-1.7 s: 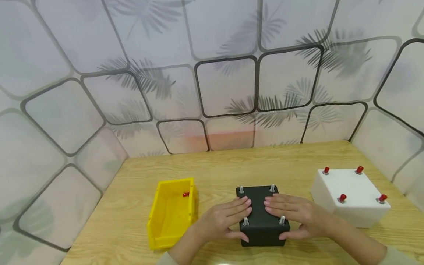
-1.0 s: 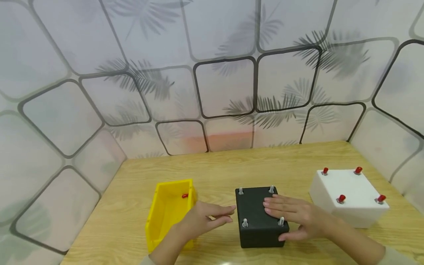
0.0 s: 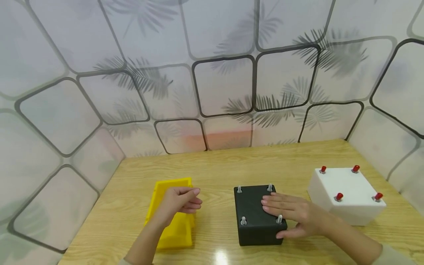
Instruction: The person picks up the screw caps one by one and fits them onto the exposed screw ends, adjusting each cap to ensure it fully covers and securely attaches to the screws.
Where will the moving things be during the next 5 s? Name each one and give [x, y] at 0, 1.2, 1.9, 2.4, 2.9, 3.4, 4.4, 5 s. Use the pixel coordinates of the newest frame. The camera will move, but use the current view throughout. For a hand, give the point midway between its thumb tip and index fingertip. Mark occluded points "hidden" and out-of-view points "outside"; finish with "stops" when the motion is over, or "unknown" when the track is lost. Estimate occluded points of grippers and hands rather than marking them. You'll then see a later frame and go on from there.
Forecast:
left hand: [200, 191] [186, 198] [188, 203] [187, 205] [186, 205] [188, 204] [185, 199] [187, 202]

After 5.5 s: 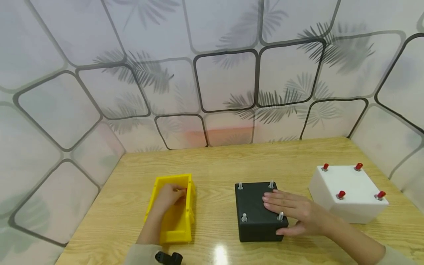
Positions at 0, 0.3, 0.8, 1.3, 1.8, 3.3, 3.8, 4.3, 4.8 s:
red screw cap: [185, 191] [185, 189] [184, 190] [188, 189] [199, 187] [243, 184] [257, 178] [267, 176] [273, 177]
left hand: [186, 192] [184, 188] [183, 186] [189, 185] [200, 183] [245, 180] [261, 175] [271, 174] [276, 175]

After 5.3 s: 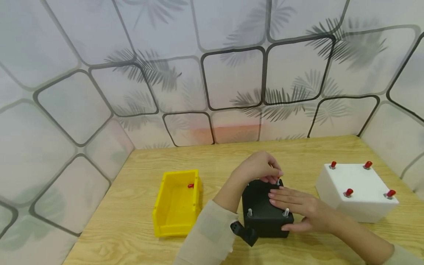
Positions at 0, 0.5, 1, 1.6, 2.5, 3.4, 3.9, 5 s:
left hand: [281, 175] [281, 178] [279, 178] [278, 174] [268, 170] [255, 171] [248, 171] [229, 174]

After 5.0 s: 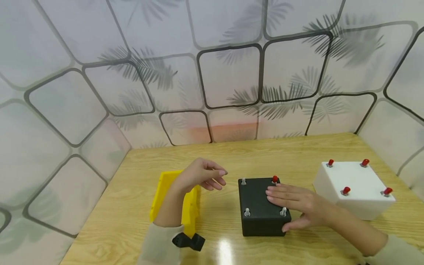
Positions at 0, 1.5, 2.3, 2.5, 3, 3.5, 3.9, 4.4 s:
left hand: [226, 173] [188, 183] [190, 189] stops

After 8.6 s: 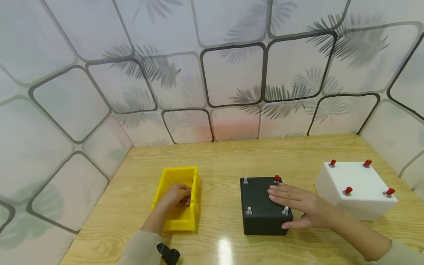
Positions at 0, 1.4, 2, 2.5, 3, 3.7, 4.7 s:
red screw cap: hidden [185, 193] [184, 195] [191, 194] [198, 195] [219, 205] [251, 207]
left hand: [192, 191] [186, 190] [185, 191] [193, 191] [200, 192] [222, 201] [253, 205]

